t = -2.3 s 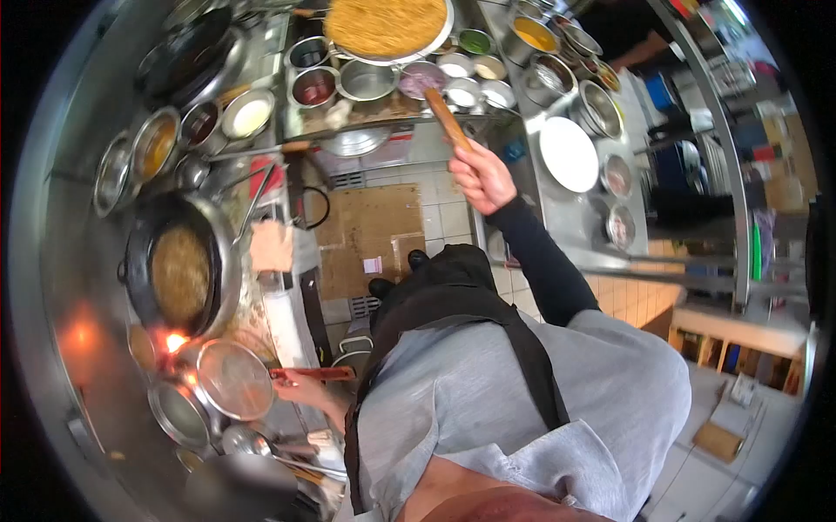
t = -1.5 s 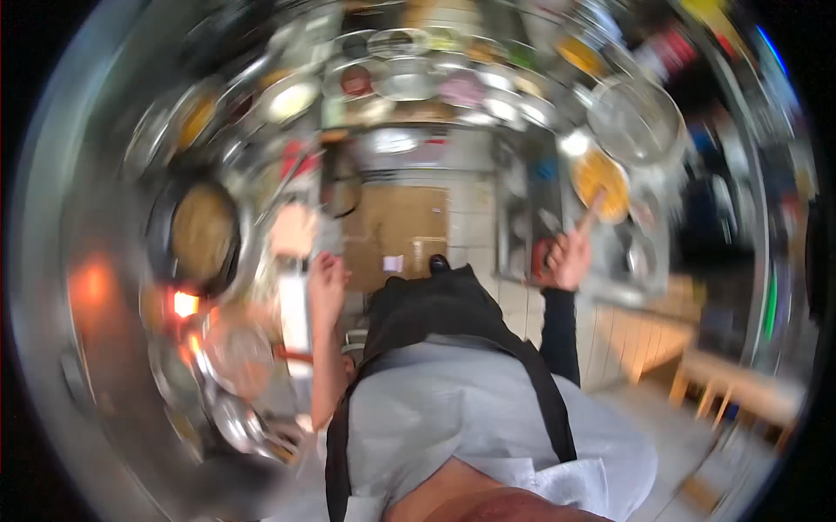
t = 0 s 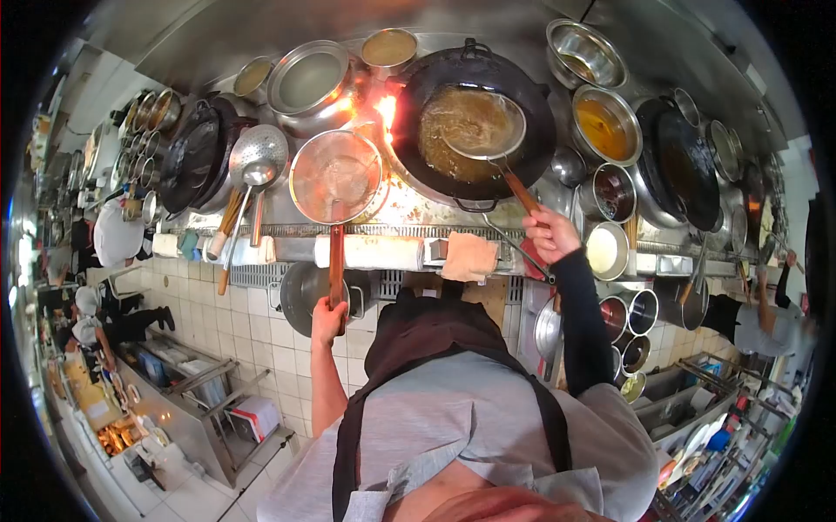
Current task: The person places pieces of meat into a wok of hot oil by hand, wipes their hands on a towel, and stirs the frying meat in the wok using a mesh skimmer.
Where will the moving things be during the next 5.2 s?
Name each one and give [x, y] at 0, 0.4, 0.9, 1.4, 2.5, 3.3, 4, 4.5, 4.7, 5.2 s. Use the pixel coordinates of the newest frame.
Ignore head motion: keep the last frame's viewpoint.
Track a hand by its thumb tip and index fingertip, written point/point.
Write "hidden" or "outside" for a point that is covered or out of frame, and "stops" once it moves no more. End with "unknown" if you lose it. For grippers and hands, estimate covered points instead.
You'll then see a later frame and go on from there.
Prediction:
small mesh skimmer with wooden handle: [483, 125] [423, 70] [355, 136] [336, 182] stops
handful of raw meat pieces: hidden hidden hidden hidden outside [486, 506] [414, 338] [377, 262] [363, 259] [317, 255]
left hand: [344, 303]/[339, 299] [343, 304]/[341, 301] [334, 303]/[335, 304] [340, 281]/[332, 267] [501, 420]/[507, 410] [478, 374]/[481, 357] [432, 263]/[448, 263] [380, 225]/[378, 215] [367, 223]/[370, 215] [347, 212]/[352, 203]
right hand: [537, 214]/[530, 203] [464, 197]/[469, 169] [381, 253]/[387, 228] [456, 332]/[462, 325] outside [494, 517]/[495, 512] [435, 306]/[434, 278] [395, 235]/[385, 218] [398, 218]/[392, 216] [383, 228]/[380, 222]

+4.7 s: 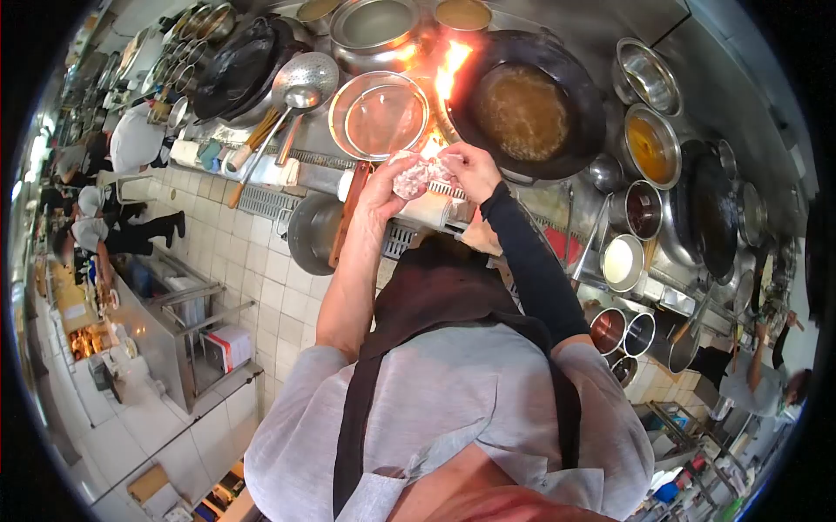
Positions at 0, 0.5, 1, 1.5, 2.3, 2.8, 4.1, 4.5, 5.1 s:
handful of raw meat pieces: [414, 179] [397, 161] [360, 160] [374, 163] [379, 166] [377, 168] [405, 168] [394, 158] [394, 160]
left hand: [412, 159]/[416, 153] [396, 141]/[403, 135] [361, 142]/[366, 137] [375, 146]/[382, 142] [380, 149]/[386, 146] [378, 151]/[384, 148] [415, 155]/[415, 149] [397, 147]/[401, 138] [394, 148]/[400, 140]
right hand: [443, 163]/[437, 160] [426, 168]/[424, 162] [500, 150]/[497, 150] [537, 149]/[533, 149] [539, 146]/[526, 152] [528, 142]/[517, 158] [421, 171]/[422, 160] [457, 159]/[454, 151] [508, 149]/[511, 141]

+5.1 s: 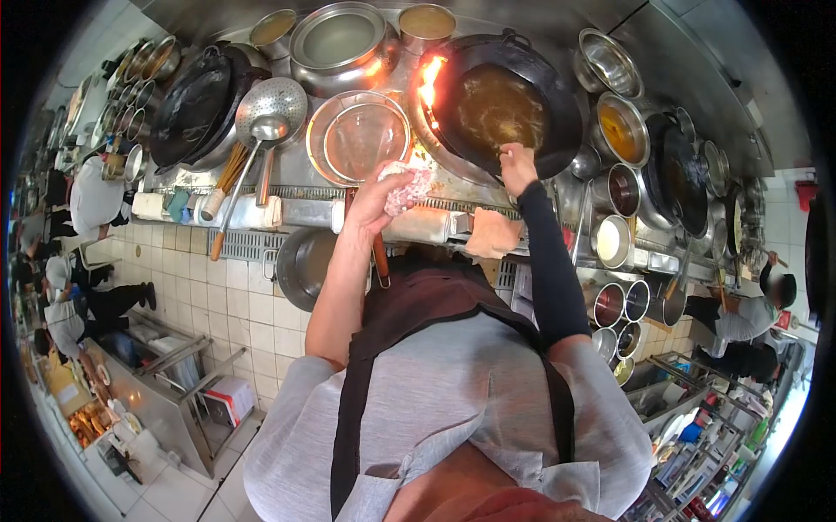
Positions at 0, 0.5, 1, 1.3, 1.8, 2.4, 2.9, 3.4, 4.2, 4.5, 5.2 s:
handful of raw meat pieces: [408, 187] [414, 193] [412, 193] [420, 196] [428, 192] [423, 195] [421, 194] [390, 192] [391, 200] [405, 193] [422, 191]
left hand: [408, 175]/[409, 165] [419, 173]/[420, 170] [416, 169]/[422, 168] [429, 176]/[426, 168] [435, 182]/[428, 162] [431, 182]/[425, 164] [428, 180]/[429, 165] [404, 173]/[406, 165] [396, 181]/[400, 174] [404, 173]/[410, 167] [435, 182]/[431, 170]
right hand: [504, 158]/[505, 149] [428, 184]/[427, 173] [459, 176]/[449, 164] [437, 183]/[432, 175] [460, 170]/[453, 166] [463, 178]/[454, 167] [450, 186]/[452, 187] [502, 184]/[498, 180] [518, 172]/[511, 169] [524, 163]/[521, 148] [456, 191]/[452, 186]

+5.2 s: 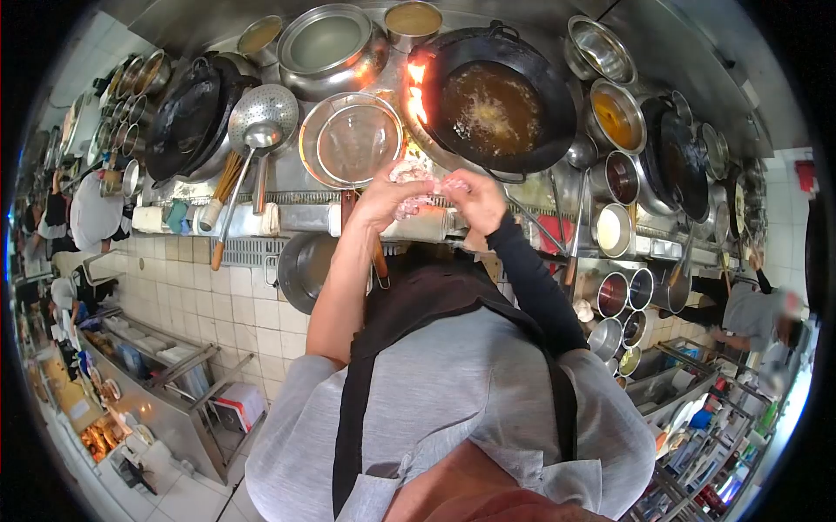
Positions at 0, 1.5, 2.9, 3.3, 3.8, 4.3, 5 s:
handful of raw meat pieces: [414, 191] [419, 196] [418, 178] [418, 176] [426, 181] [397, 180] [391, 191]
left hand: [427, 181]/[423, 169] [425, 171]/[429, 168] [433, 181]/[423, 158] [432, 175]/[425, 155] [440, 184]/[433, 162] [416, 184]/[410, 164] [405, 189]/[400, 171]
right hand: [449, 189]/[444, 184] [434, 185]/[445, 176] [450, 187]/[446, 187] [453, 179]/[447, 176] [448, 178]/[445, 177] [497, 164]/[493, 162] [507, 159]/[499, 162]

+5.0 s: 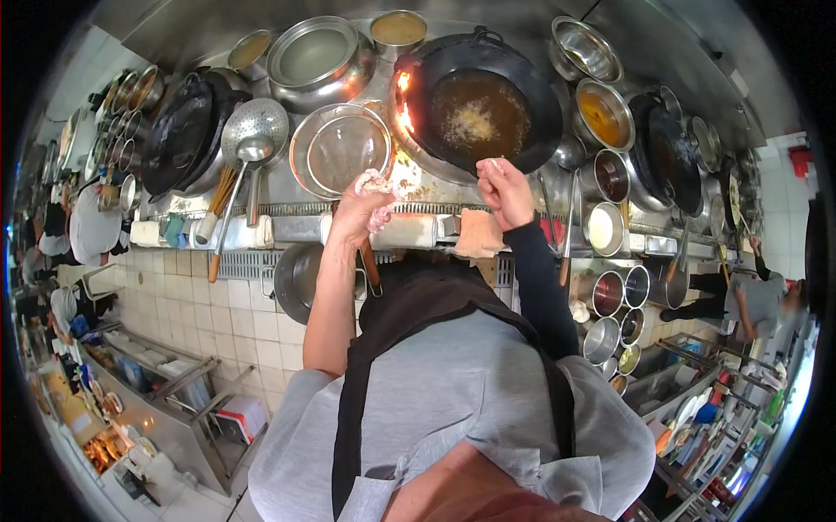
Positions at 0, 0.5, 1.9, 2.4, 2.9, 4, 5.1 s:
handful of raw meat pieces: [378, 200] [383, 200] [402, 210] [394, 208] [378, 202] [392, 199] [411, 196]
left hand: [390, 197]/[386, 180] [397, 195]/[391, 179] [410, 192]/[414, 192] [398, 185]/[404, 186] [374, 175]/[382, 175] [377, 176]/[398, 172] [413, 199]/[412, 182]
right hand: [490, 163]/[482, 166] [490, 155]/[487, 159] [421, 189]/[411, 181] [450, 168]/[437, 158] [467, 160]/[457, 148] [496, 152]/[495, 149] [438, 181]/[428, 179]

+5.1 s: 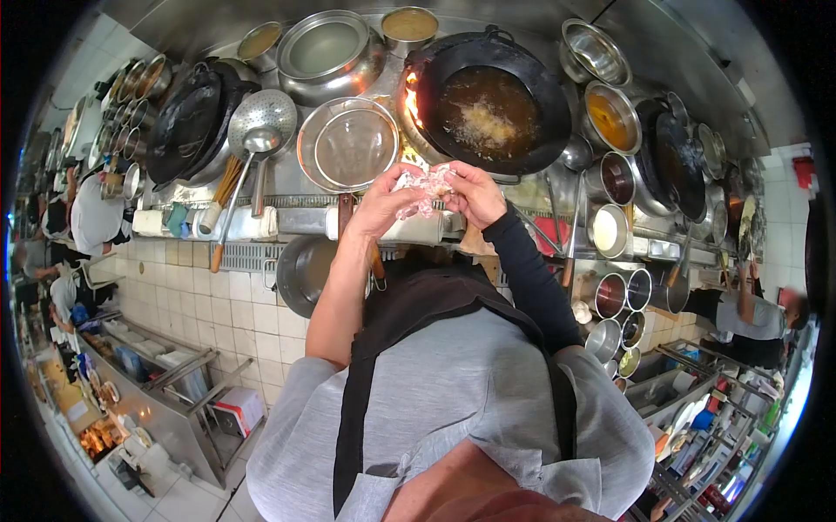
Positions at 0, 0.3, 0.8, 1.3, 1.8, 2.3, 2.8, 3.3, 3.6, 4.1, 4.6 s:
handful of raw meat pieces: [421, 189] [423, 192] [411, 192] [402, 193] [405, 183] [413, 187] [409, 190] [417, 187] [403, 189] [398, 194] [396, 193]
left hand: [423, 192]/[422, 175] [430, 193]/[429, 180] [411, 174]/[420, 167] [398, 174]/[407, 168] [404, 180]/[407, 165] [419, 178]/[416, 166] [417, 179]/[417, 167] [427, 183]/[424, 169] [413, 174]/[408, 165] [404, 178]/[403, 171] [401, 178]/[400, 166]
right hand: [449, 175]/[438, 173] [441, 181]/[435, 174] [464, 170]/[457, 167] [466, 162]/[453, 164] [497, 155]/[504, 141] [426, 191]/[421, 186] [454, 181]/[443, 176] [441, 184]/[435, 176] [452, 185]/[446, 174] [461, 174]/[456, 168] [483, 158]/[481, 150]

